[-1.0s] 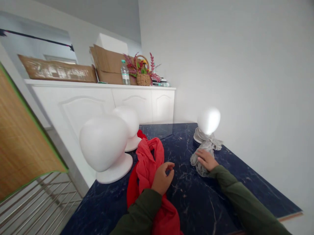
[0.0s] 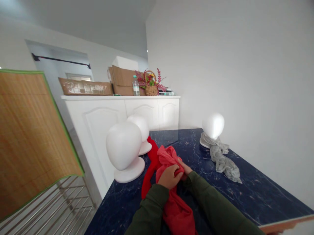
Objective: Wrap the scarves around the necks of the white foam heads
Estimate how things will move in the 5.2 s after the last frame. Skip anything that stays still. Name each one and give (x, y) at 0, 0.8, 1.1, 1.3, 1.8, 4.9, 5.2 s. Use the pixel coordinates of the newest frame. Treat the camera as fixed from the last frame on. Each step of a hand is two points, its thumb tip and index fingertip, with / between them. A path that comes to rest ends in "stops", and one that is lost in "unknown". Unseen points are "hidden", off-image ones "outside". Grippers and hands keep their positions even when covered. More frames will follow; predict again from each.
coral pink scarf: (172, 186) (185, 193) (184, 206) (191, 210) (273, 210) hidden outside
left hand: (180, 171)/(181, 171) (167, 167)/(165, 169) (184, 175)/(184, 176) (187, 164)/(189, 156) (279, 138)/(282, 117) (192, 218)/(178, 190) outside
right hand: (177, 158)/(169, 162) (196, 173)/(191, 168) (197, 201)/(189, 190) (218, 207)/(201, 200) outside/(212, 191) unknown

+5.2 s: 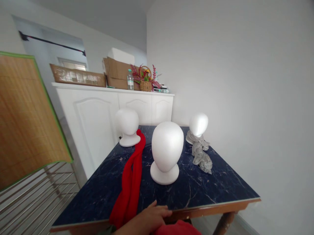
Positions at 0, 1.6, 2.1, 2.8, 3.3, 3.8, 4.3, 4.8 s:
coral pink scarf: (178, 229) (144, 157) (154, 176) (156, 179) (154, 175) (157, 177) (161, 176) (172, 167)
white foam head: (167, 149) (167, 149) (167, 149) (167, 149) (167, 149) (167, 149) (166, 146) (177, 141)
left hand: outside/(174, 234) (142, 140)/(144, 145) (162, 180)/(165, 178) unknown

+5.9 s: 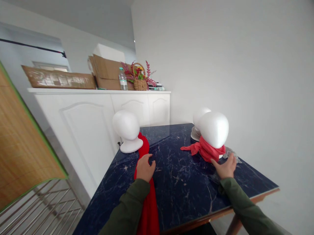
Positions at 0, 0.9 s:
dark red scarf: (146, 186) (171, 174)
left hand: (154, 163)/(152, 156) (139, 155)/(135, 154)
right hand: (212, 159)/(231, 153) (174, 157)/(175, 161)

